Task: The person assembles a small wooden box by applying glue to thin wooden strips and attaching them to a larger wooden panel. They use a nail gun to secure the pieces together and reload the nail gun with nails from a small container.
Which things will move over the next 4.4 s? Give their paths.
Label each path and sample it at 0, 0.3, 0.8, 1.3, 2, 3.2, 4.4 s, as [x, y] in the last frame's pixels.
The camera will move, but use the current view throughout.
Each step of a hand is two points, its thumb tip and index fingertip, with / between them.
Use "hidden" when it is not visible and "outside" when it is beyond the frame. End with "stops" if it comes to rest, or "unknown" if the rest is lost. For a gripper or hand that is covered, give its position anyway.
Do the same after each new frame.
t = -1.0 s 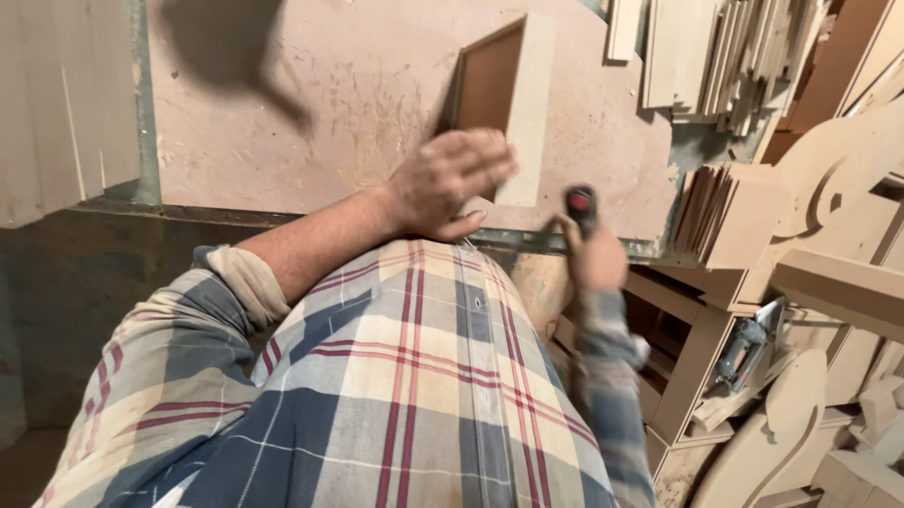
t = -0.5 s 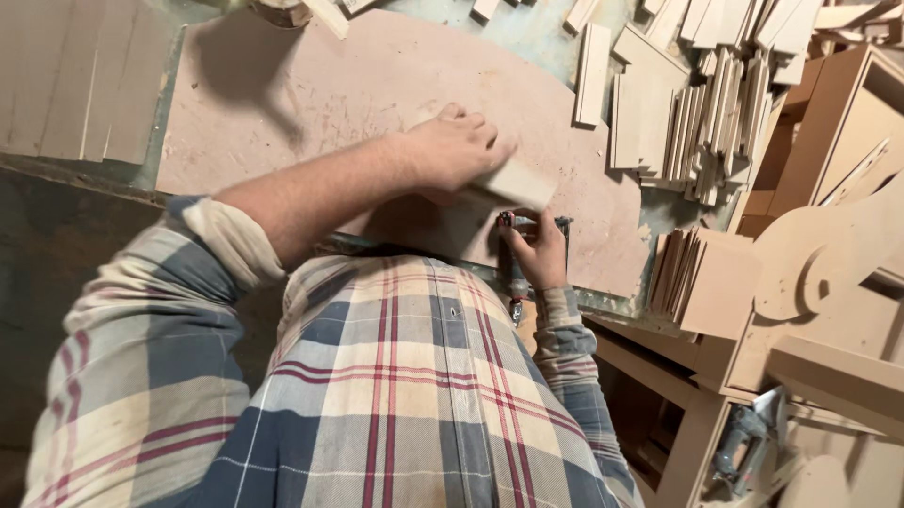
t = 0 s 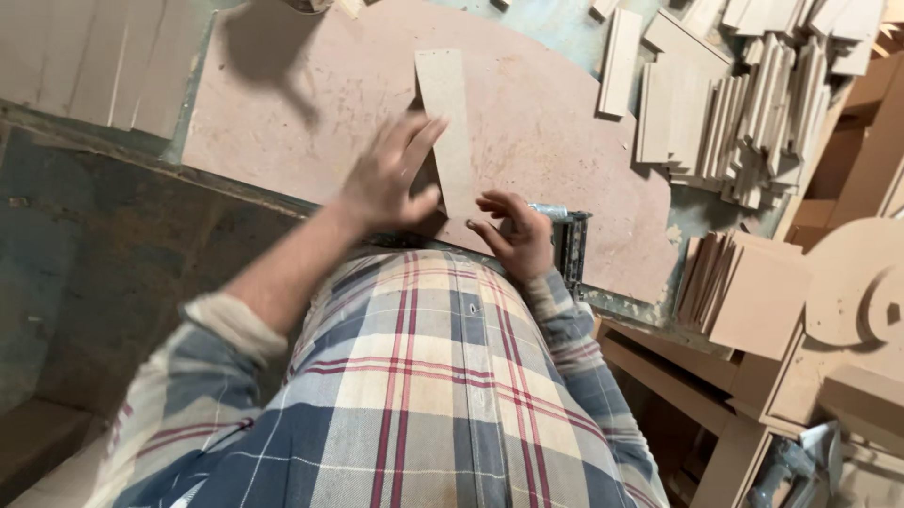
small wooden box: [441, 138] [447, 127] [441, 123] [445, 118] [443, 120] [445, 114] [457, 114]
pneumatic nail gun with red cap: [558, 240] [558, 240] [558, 240] [558, 240] [558, 240] [540, 229] [528, 232]
left hand: [433, 184]/[445, 123] [448, 210]/[447, 172] [444, 203]/[445, 191] [443, 200]/[448, 189] [449, 201]/[438, 199] [453, 195]/[453, 195] [464, 205]/[472, 172]
right hand: [469, 219]/[484, 189] [472, 203]/[479, 178] [465, 198]/[471, 186] [469, 196]/[472, 183] [501, 208]/[512, 189] [566, 219]/[555, 254] [557, 216]/[546, 261]

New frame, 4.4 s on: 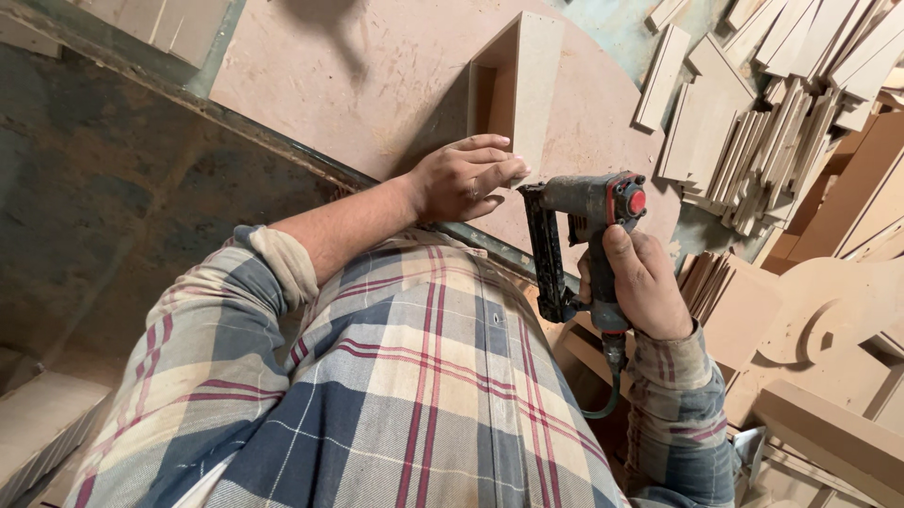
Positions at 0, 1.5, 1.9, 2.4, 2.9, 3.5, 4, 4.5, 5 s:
small wooden box: [517, 102] [465, 90] [518, 118] [521, 123] [519, 124] [524, 123] [524, 122] [536, 116] [527, 132]
pneumatic nail gun with red cap: [586, 237] [585, 211] [587, 218] [587, 218] [587, 218] [587, 218] [587, 218] [585, 209] [564, 256]
left hand: [501, 196]/[523, 165] [469, 163]/[418, 76] [445, 153]/[457, 132] [470, 200]/[483, 142] [486, 203]/[491, 193] [493, 201]/[495, 194] [499, 200]/[493, 197] [525, 198]/[530, 193] [511, 205]/[505, 200]
right hand: [616, 225]/[587, 267] [567, 211]/[597, 213] [529, 207]/[544, 179] [498, 211]/[523, 179] [505, 206]/[528, 184] [504, 209]/[521, 187] [522, 210]/[525, 194] [554, 223]/[587, 202] [569, 226]/[551, 237]

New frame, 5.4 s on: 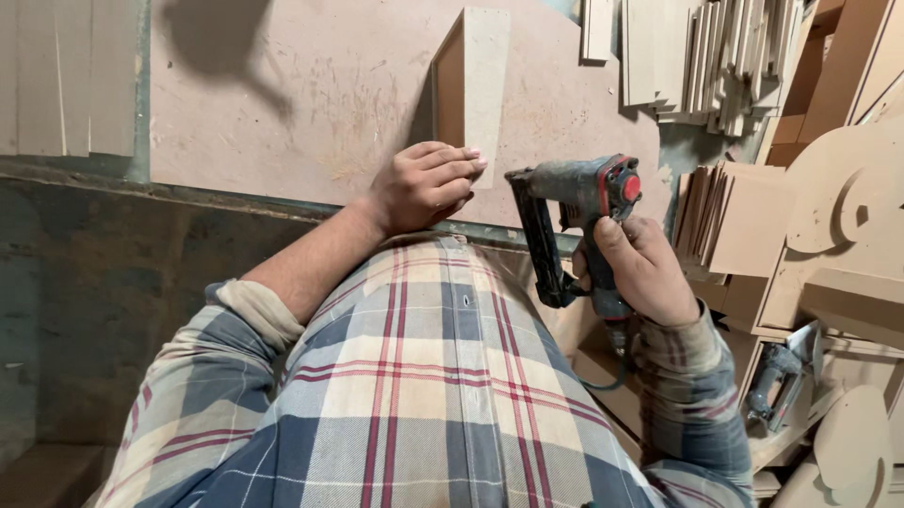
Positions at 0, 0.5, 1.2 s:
pneumatic nail gun with red cap: [576, 223] [554, 223] [551, 225]
left hand: [473, 190]/[465, 188] [471, 188]/[458, 193] [474, 175]/[487, 148]
right hand: [604, 223]/[584, 258] [579, 215]/[565, 252] [573, 208]/[561, 248]

